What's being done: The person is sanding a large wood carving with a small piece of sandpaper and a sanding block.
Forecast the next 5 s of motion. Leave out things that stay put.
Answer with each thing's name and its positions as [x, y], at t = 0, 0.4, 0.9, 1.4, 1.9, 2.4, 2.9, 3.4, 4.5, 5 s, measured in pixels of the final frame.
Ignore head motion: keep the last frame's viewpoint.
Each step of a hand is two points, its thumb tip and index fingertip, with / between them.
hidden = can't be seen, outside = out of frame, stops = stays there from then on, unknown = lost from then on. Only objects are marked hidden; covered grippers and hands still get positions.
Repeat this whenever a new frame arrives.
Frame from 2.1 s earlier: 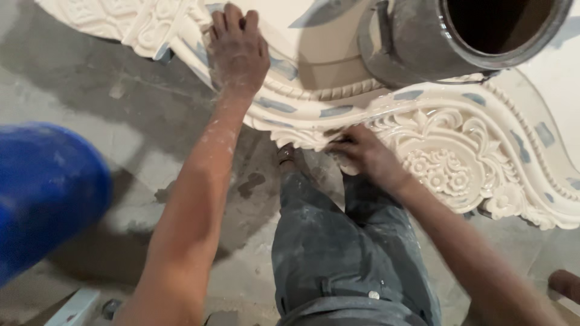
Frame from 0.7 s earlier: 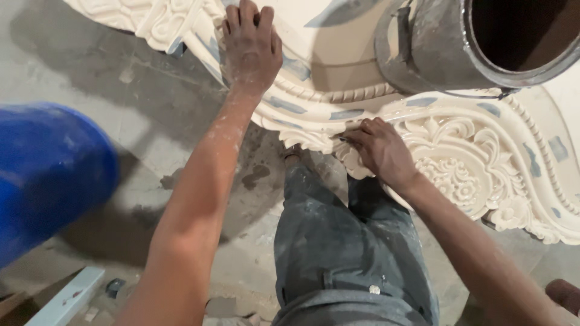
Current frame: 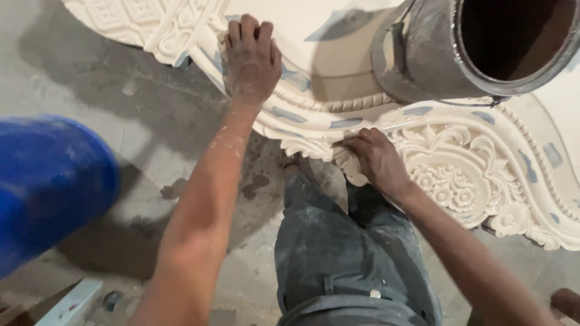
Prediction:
small dark folded piece of sandpaper: [342, 143] [327, 150] [349, 127] [330, 135] [334, 135] [328, 125] [320, 127] [320, 140] [325, 134] [313, 139]
left hand: [273, 42]/[269, 30] [272, 47]/[268, 33] [271, 47]/[264, 29] [267, 46]/[262, 31] [267, 42]/[261, 27] [264, 37]/[257, 20] [261, 30]/[256, 13] [258, 31]/[251, 14] [260, 31]/[253, 7] [259, 28]/outside
right hand: [354, 149]/[344, 140] [333, 166]/[323, 149] [354, 137]/[357, 126] [338, 139]/[335, 122] [342, 141]/[338, 133] [333, 129]/[337, 121] [323, 134]/[322, 124] [319, 144]/[316, 135] [335, 157]/[322, 153] [328, 154]/[314, 149]

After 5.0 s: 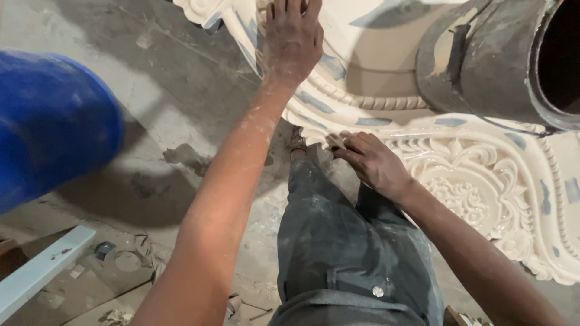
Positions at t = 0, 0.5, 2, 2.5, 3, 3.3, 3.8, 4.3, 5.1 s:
small dark folded piece of sandpaper: [336, 142] [328, 134] [307, 106] [309, 124] [296, 117] [301, 119] [311, 125] [317, 126] [304, 120]
right hand: [347, 160]/[334, 151] [343, 159]/[329, 146] [320, 127]/[312, 121] [322, 148]/[313, 140] [315, 144]/[311, 140] [319, 145]/[309, 144] [322, 145]/[315, 136] [317, 146]/[313, 136] [316, 137]/[309, 133]

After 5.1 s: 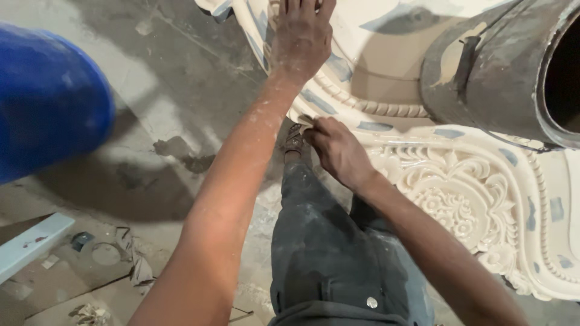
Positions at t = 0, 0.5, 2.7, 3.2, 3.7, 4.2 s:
small dark folded piece of sandpaper: [307, 122] [306, 122] [323, 122] [348, 142] [335, 129] [336, 135]
left hand: [324, 23]/outside [322, 24]/[324, 2] [323, 23]/[319, 19] unknown
right hand: [317, 141]/[310, 136] [320, 142]/[306, 128] [331, 129]/[331, 119] [340, 138]/[344, 126] [331, 126]/[330, 108] [326, 136]/[331, 128]

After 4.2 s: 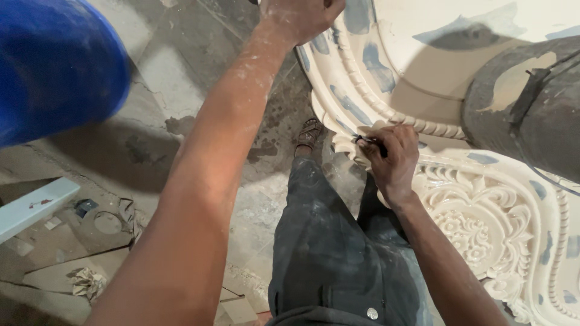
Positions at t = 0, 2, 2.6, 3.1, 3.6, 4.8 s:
small dark folded piece of sandpaper: [372, 143] [322, 106] [345, 128] [359, 135] [352, 138] [340, 133]
right hand: [361, 142]/[369, 135] [320, 112]/[328, 103] [333, 126]/[343, 114] [343, 133]/[351, 123] [345, 138]/[349, 131] [330, 132]/[338, 122]

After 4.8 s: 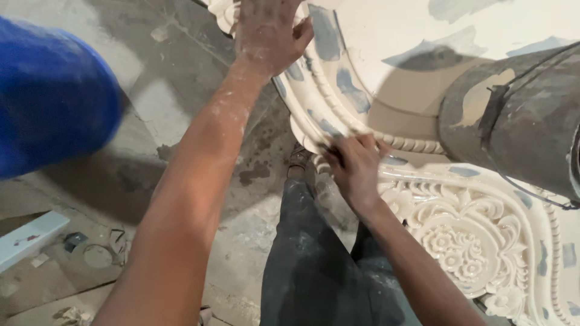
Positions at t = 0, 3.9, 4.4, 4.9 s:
small dark folded piece of sandpaper: [330, 151] [303, 119] [306, 121] [326, 141]
right hand: [320, 150]/[327, 141] [296, 119]/[306, 114] [300, 122]/[304, 114] [318, 139]/[327, 132]

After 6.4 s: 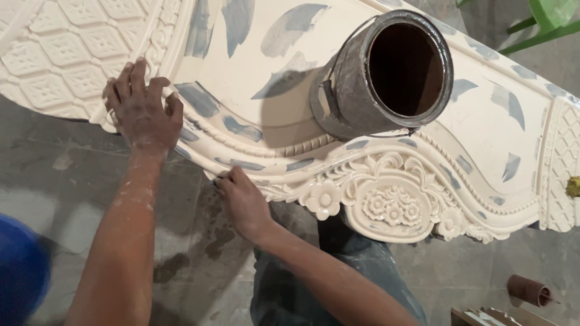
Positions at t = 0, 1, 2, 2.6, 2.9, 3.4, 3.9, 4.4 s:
small dark folded piece of sandpaper: [220, 180] [206, 174] [231, 185] [218, 180] [276, 194] [304, 196] [355, 230] [426, 154]
left hand: [168, 98]/[164, 89] [162, 99]/[156, 88] [154, 94]/[149, 84] [151, 98]/[150, 86] [157, 97]/[157, 84] [166, 91]/[168, 81] [200, 114]/[190, 89] [293, 203]/[293, 170]
right hand: [218, 191]/[218, 186] [211, 185]/[205, 177] [233, 185]/[224, 178] [234, 197]/[219, 182] [291, 206]/[271, 190] [319, 207]/[306, 192] [363, 245]/[353, 223] [426, 160]/[425, 145]

